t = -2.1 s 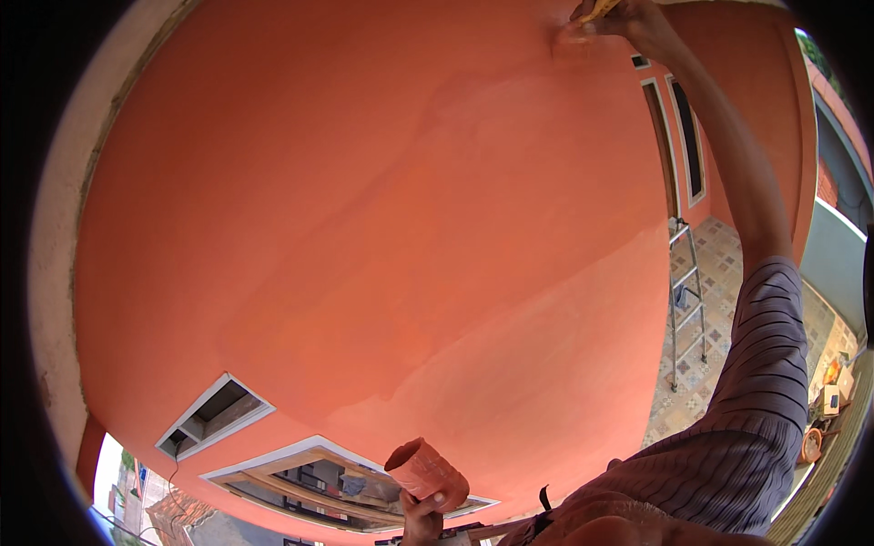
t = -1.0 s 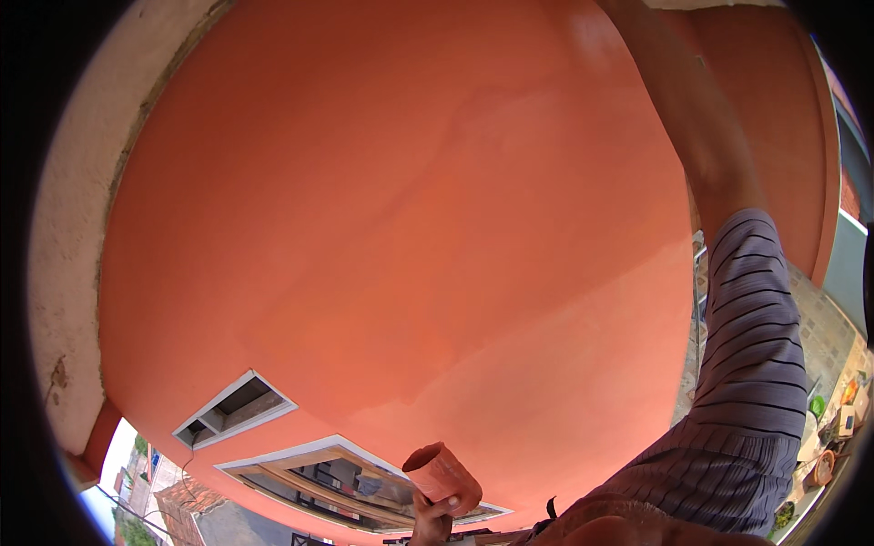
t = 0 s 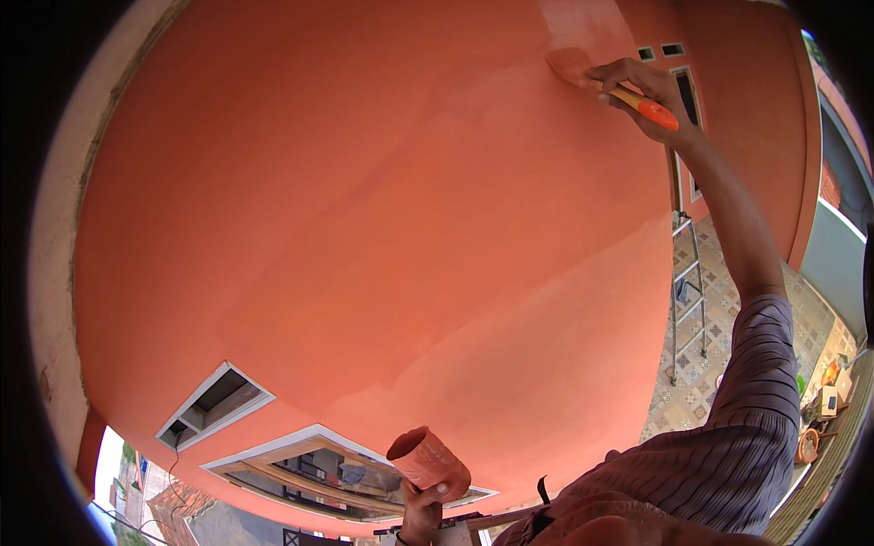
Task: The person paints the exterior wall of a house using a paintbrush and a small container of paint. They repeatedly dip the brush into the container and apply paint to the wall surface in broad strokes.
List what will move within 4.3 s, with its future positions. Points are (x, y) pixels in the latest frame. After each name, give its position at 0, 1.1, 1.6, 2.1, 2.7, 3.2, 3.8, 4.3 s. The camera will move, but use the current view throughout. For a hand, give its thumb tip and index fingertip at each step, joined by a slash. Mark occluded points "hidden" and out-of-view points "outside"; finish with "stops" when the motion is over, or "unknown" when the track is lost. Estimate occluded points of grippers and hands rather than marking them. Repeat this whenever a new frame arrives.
paintbrush with orange-tipped yellow handle: (615, 89) (656, 98) (693, 43) (680, 115) (684, 118) (688, 120) (655, 148) hidden
right hand: (605, 87)/(608, 83) (644, 95)/(649, 93) (685, 35)/(693, 33) (673, 119)/(677, 120) (657, 13)/(660, 11) (686, 129)/(686, 127) (651, 147)/(650, 146) (588, 6)/(591, 4)

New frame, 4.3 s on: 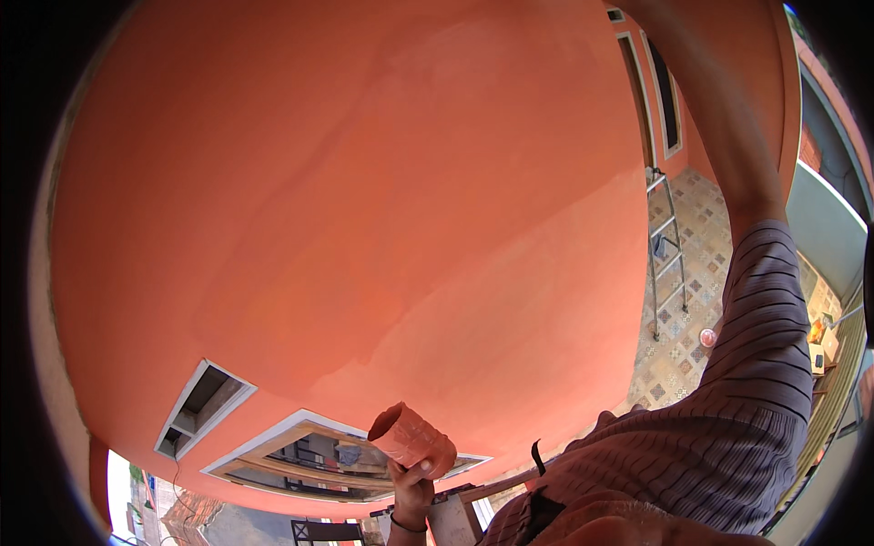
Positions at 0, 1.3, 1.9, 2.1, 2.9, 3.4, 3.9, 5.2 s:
paintbrush with orange-tipped yellow handle: hidden (655, 216) (642, 329) (651, 204) (629, 63) (652, 33) (640, 87) (661, 105)
right hand: outside (651, 224)/(653, 222) (639, 323)/(645, 321) (648, 208)/(656, 199) (622, 67)/(627, 62) (618, 41)/(622, 37) (632, 90)/(635, 84) (655, 116)/(659, 112)

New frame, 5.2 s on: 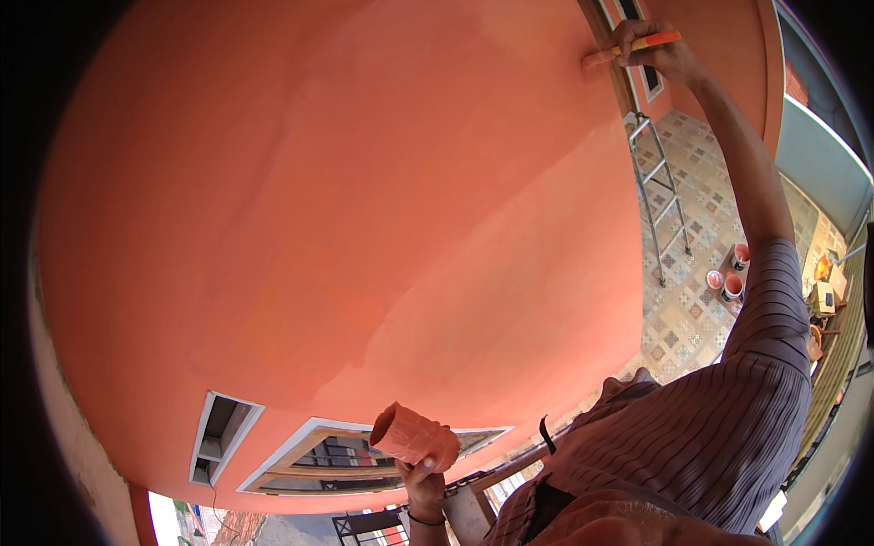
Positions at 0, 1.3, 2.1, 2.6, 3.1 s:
paintbrush with orange-tipped yellow handle: (630, 48) (610, 152) outside (563, 119) (662, 96)
right hand: (625, 60)/(628, 55) (603, 145)/(607, 148) outside (564, 126)/(561, 124) (652, 94)/(657, 93)

